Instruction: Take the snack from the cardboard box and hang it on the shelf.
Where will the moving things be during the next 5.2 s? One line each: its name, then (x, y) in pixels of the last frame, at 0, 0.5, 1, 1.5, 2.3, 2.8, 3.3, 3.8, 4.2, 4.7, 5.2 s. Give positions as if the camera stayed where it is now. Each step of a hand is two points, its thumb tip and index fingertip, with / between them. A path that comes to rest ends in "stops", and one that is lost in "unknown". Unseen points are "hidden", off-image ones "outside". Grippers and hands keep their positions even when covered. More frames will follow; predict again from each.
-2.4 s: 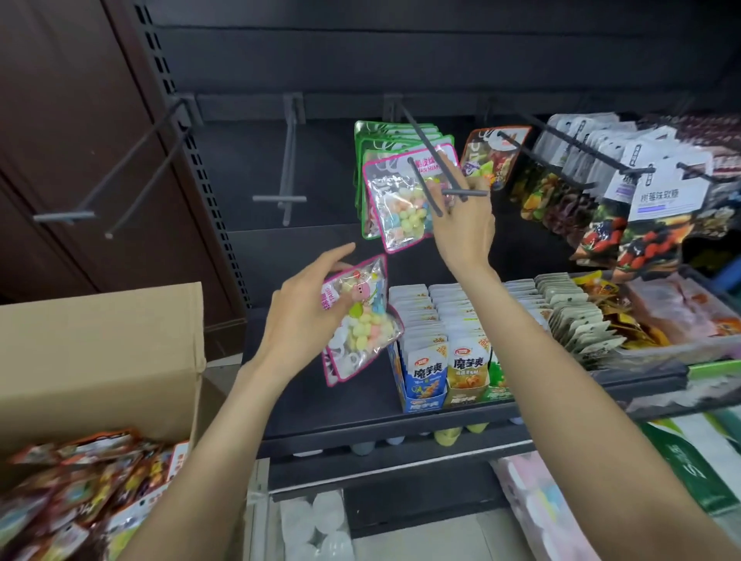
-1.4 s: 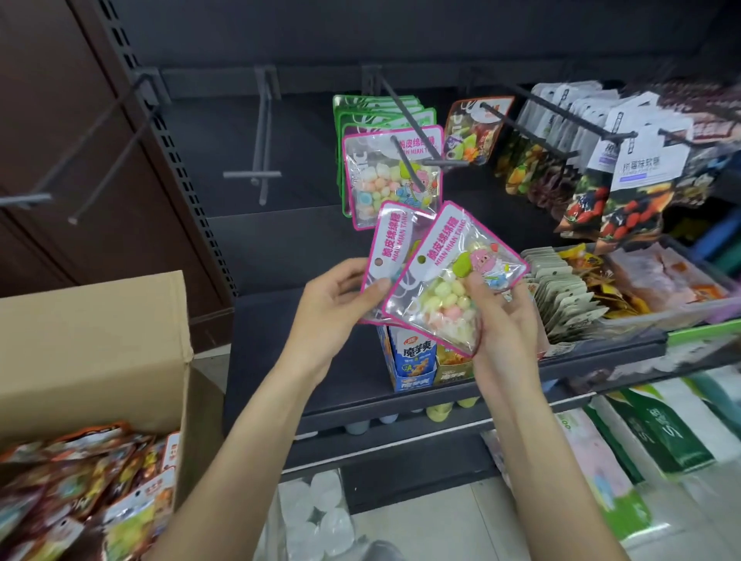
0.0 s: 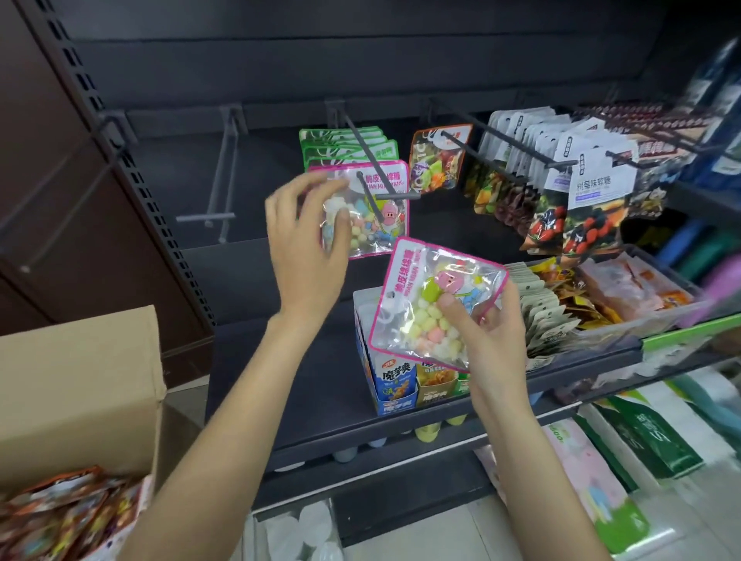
pink-edged marshmallow packet: (362, 211) (351, 201) (351, 201) hidden hidden hidden hidden hidden hidden hidden hidden
pink-edged marshmallow packet: (437, 304) (410, 253) (388, 248) (368, 208) (345, 230) stops
left hand: (340, 208)/(340, 182) (373, 257)/(373, 225) (356, 242)/(363, 209) (376, 250)/(341, 182) outside outside outside outside outside outside outside
right hand: (440, 296)/(465, 275) (420, 251)/(440, 246) (404, 250)/(429, 215) (375, 230)/(406, 188) (305, 513)/(291, 493) outside outside outside outside outside/(31, 560) outside/(11, 497)

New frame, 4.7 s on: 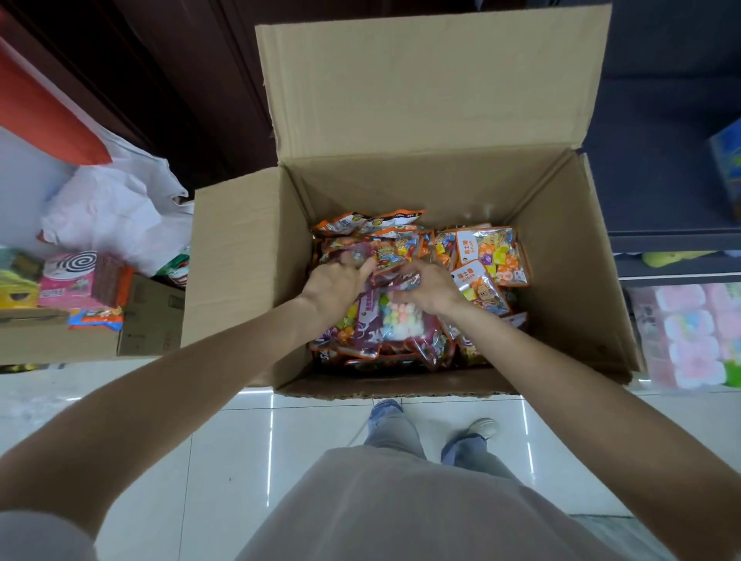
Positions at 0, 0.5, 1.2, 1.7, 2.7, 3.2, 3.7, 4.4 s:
pink-edged marshmallow packet: (397, 318) (600, 213) outside outside outside hidden hidden hidden
pink-edged marshmallow packet: hidden (416, 216) outside outside outside outside outside outside
pink-edged marshmallow packet: hidden (353, 206) outside outside outside outside outside outside
left hand: (339, 285)/(376, 243) (396, 225)/(355, 178) outside outside outside outside outside outside
right hand: (385, 292)/(398, 270) (575, 227)/(586, 204) outside outside outside outside outside outside

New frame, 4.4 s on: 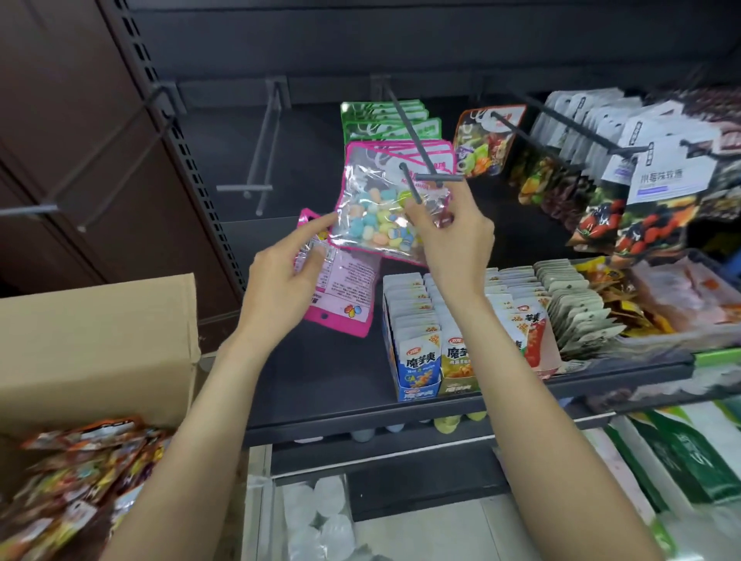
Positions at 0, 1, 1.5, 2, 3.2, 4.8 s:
pink-edged marshmallow packet: (391, 206) (406, 215) (406, 215) hidden hidden hidden
pink-edged marshmallow packet: (342, 280) (421, 322) (442, 242) (424, 208) (405, 222) (405, 222)
left hand: (320, 244)/(345, 212) (387, 274)/(406, 275) (401, 259)/(374, 211) (403, 228)/(380, 176) (212, 397)/(224, 382) (52, 552)/(104, 490)
right hand: (411, 197)/(430, 182) (445, 324)/(442, 297) (471, 213)/(471, 197) (445, 179)/(469, 155) (313, 394)/(298, 389) (158, 541)/(146, 488)

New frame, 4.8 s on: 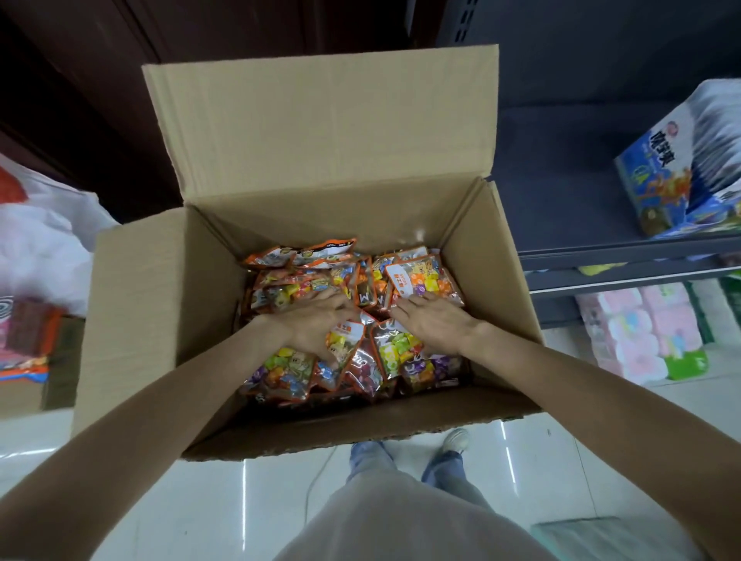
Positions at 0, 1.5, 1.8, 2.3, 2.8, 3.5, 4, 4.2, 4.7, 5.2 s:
orange-edged packet of purple and yellow candy: (419, 281) (521, 299) (668, 326) outside outside outside outside outside outside outside
orange-edged packet of yellow and green candy: hidden (680, 443) outside hidden outside outside outside outside outside outside
left hand: (338, 352)/(351, 306) (507, 278)/(486, 255) (650, 291)/(666, 300) outside outside outside outside outside outside outside
right hand: (424, 348)/(394, 306) (554, 248)/(549, 221) (739, 276)/outside outside outside outside outside outside outside outside

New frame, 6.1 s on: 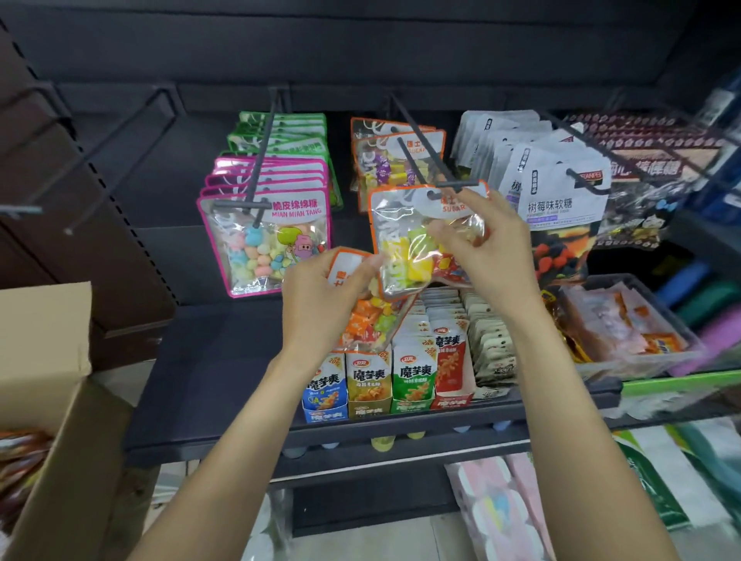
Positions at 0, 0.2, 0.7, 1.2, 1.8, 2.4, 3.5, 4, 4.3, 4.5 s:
orange-edged packet of yellow and green candy: (426, 236) (408, 194) (416, 170) (416, 170) (416, 170) (416, 170) hidden hidden hidden hidden
orange-edged packet of mostly orange candy: (368, 303) (342, 314) (382, 298) (437, 266) (413, 242) (408, 234) (411, 184) stops
left hand: (380, 254)/(376, 273) (348, 268)/(345, 281) (383, 243)/(382, 261) (417, 256)/(413, 228) (415, 189)/(415, 166) (408, 177)/(404, 146) (253, 373)/(268, 359) outside outside outside
right hand: (433, 220)/(439, 190) (420, 188)/(424, 152) (416, 293)/(413, 259) (459, 292)/(501, 261) (431, 271)/(464, 217) (422, 261)/(458, 209) (336, 376)/(317, 361) outside outside outside

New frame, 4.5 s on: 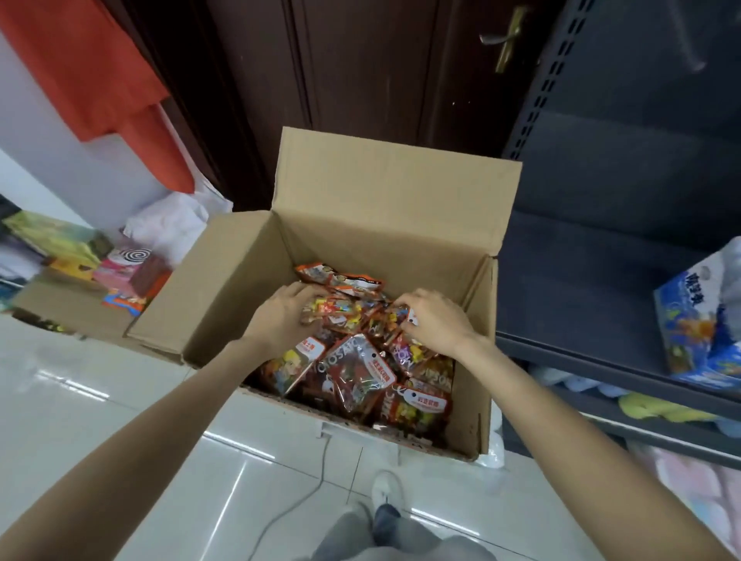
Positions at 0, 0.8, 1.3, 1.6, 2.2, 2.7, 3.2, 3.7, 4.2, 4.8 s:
orange-edged packet of mixed candy: (408, 324) (426, 341) (419, 344) (416, 345) (416, 343) (442, 314) (581, 412) outside outside outside
small bunch of orange-edged candy packets: hidden (349, 307) (354, 303) (363, 312) (362, 319) (342, 282) (575, 398) outside outside outside
left hand: (321, 325)/(325, 295) (337, 307)/(345, 293) (354, 324)/(353, 324) (364, 331)/(379, 293) (367, 333)/(383, 288) (351, 271)/(344, 273) (564, 412)/(585, 435) outside outside outside
right hand: (401, 322)/(394, 300) (403, 335)/(426, 313) (411, 342)/(414, 309) (396, 351)/(403, 301) (405, 332)/(402, 286) (433, 291)/(440, 280) (684, 467)/(707, 437) outside outside outside

